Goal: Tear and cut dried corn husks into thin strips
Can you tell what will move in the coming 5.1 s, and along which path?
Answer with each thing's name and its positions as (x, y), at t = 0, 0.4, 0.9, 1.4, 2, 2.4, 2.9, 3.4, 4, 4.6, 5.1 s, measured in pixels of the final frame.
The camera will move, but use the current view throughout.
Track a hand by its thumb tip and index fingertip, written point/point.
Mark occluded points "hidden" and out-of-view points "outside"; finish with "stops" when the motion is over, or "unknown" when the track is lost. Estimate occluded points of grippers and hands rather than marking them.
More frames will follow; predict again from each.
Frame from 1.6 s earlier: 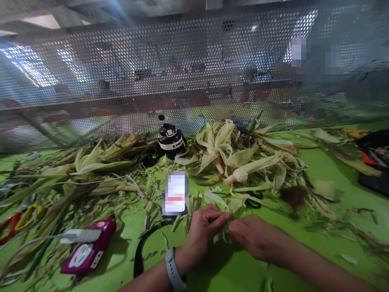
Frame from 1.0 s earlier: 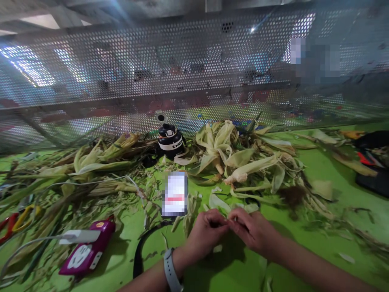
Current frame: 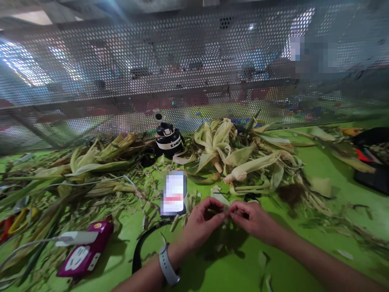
small bunch of pale green corn husks: (226, 221) (222, 216) (222, 220) (223, 227) (224, 217) (219, 210) (226, 211) (232, 226) (221, 209) (219, 213) (219, 224)
black-handled scissors: (251, 198) (251, 198) (251, 198) (251, 198) (251, 198) (251, 198) (251, 198) (251, 198) (254, 196) (272, 206) (262, 221)
left hand: (227, 216)/(224, 211) (220, 223)/(225, 210) (220, 225)/(227, 226) (224, 223)/(226, 230) (225, 215)/(228, 221) (207, 192)/(206, 198) (225, 211)/(222, 220) (236, 230)/(234, 236) (219, 202)/(221, 206) (219, 200)/(223, 204) (219, 201)/(227, 208)
right hand: (227, 216)/(229, 220) (228, 217)/(231, 222) (227, 220)/(232, 224) (227, 220)/(231, 225) (230, 213)/(230, 216) (235, 210)/(240, 216) (230, 211)/(237, 220) (237, 219)/(240, 224) (262, 203)/(257, 196) (287, 216)/(283, 211) (270, 230)/(268, 223)

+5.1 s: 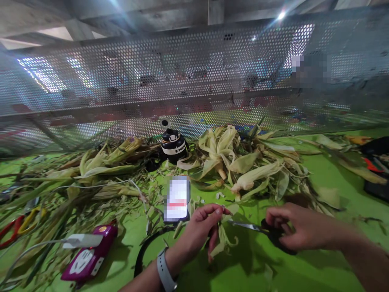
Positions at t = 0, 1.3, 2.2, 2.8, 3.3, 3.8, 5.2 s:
small bunch of pale green corn husks: (223, 233) (228, 248) (223, 246) (220, 236) (218, 245) (217, 254) (228, 251)
black-handled scissors: (267, 231) (261, 241) (260, 241) (264, 242) (256, 251) (255, 257) (276, 209)
left hand: (223, 208)/(231, 216) (229, 218)/(235, 229) (230, 217)/(231, 225) (216, 203)/(225, 205) (224, 216)/(227, 235) (232, 229)/(223, 253) (223, 227)/(234, 230)
right hand: (276, 241)/(273, 234) (264, 259)/(261, 239) (263, 260)/(262, 241) (269, 265)/(270, 242) (264, 269)/(265, 250) (262, 277)/(262, 257) (281, 215)/(279, 210)

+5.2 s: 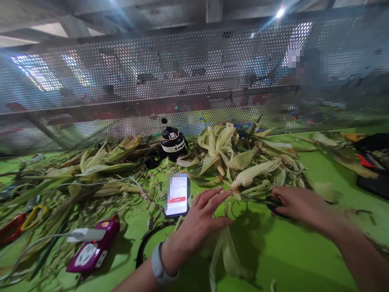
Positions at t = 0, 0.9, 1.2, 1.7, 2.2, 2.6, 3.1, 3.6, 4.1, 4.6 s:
small bunch of pale green corn husks: (226, 242) (217, 214) (228, 228) (230, 227) (224, 210) (216, 195) (219, 192) (216, 199) stops
left hand: (222, 220)/(232, 223) (217, 195)/(218, 205) (225, 208)/(225, 212) (223, 225)/(228, 223) (216, 200)/(217, 197) (210, 193)/(211, 186) (215, 195)/(217, 198) (213, 195)/(215, 196) (210, 190)/(213, 189) (209, 189)/(211, 191)
right hand: (277, 209)/(276, 205) (223, 205)/(222, 210) (227, 210)/(231, 213) (225, 203)/(230, 205) (224, 190)/(232, 197) (227, 196)/(230, 200) (229, 190)/(232, 194) (233, 210)/(218, 209) (232, 218)/(219, 217) (234, 215)/(226, 216)

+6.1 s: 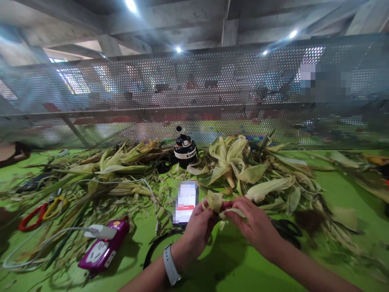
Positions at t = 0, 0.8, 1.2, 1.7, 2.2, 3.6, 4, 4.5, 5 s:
small bunch of pale green corn husks: (220, 207) (226, 208) (226, 204) (236, 223) (239, 240) (237, 240) (224, 223) (228, 211) (232, 209)
left hand: (221, 206)/(221, 202) (227, 208)/(227, 206) (228, 211)/(228, 202) (232, 225)/(231, 210) (240, 251)/(243, 244) (232, 243)/(235, 234) (223, 212)/(223, 208) (229, 219)/(226, 216) (228, 220)/(227, 221)
right hand: (229, 212)/(229, 213) (229, 215)/(227, 216) (232, 210)/(234, 214) (233, 198)/(233, 210) (229, 212)/(231, 218) (238, 193)/(241, 194) (240, 230)/(219, 226) (233, 217)/(227, 215) (229, 210)/(223, 208)

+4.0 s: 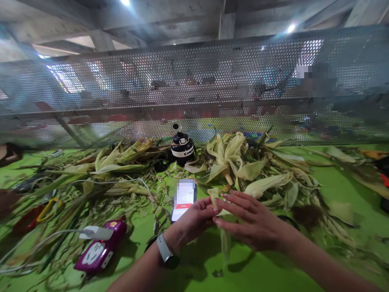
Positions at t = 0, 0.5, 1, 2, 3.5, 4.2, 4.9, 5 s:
small bunch of pale green corn husks: (222, 221) (226, 209) (230, 206) (229, 203) (231, 210) stops
left hand: (221, 210)/(221, 206) (227, 217)/(224, 214) (226, 218)/(226, 218) (228, 211)/(222, 205) (228, 212)/(224, 208) (224, 211)/(219, 202) (224, 204)/(223, 203) (224, 204)/(222, 204)
right hand: (238, 227)/(217, 224) (231, 215)/(225, 213) (226, 208)/(221, 206) (224, 207)/(221, 202) (234, 200)/(235, 212) (234, 201)/(232, 210) (236, 198)/(235, 208) (237, 198)/(237, 209)

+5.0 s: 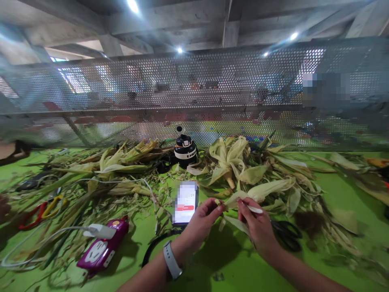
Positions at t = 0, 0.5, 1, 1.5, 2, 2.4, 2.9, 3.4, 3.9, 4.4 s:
small bunch of pale green corn husks: (232, 211) (224, 202) (231, 211) (233, 215) (229, 211) (231, 211) (229, 213) (227, 211) (227, 218) (228, 228)
left hand: (225, 207)/(224, 206) (217, 200)/(212, 197) (229, 217)/(227, 214) (226, 209)/(221, 205) (222, 203)/(210, 201) (219, 199)/(214, 200) (218, 199)/(216, 199) (219, 202)/(217, 199) (221, 203)/(218, 198) (226, 214)/(224, 206)
right hand: (238, 201)/(239, 213) (224, 210)/(227, 216) (237, 207)/(232, 207) (235, 199)/(235, 190) (231, 215)/(230, 189) (240, 208)/(235, 184) (242, 220)/(233, 209) (239, 208)/(230, 196) (236, 217)/(226, 214) (230, 234)/(219, 227)

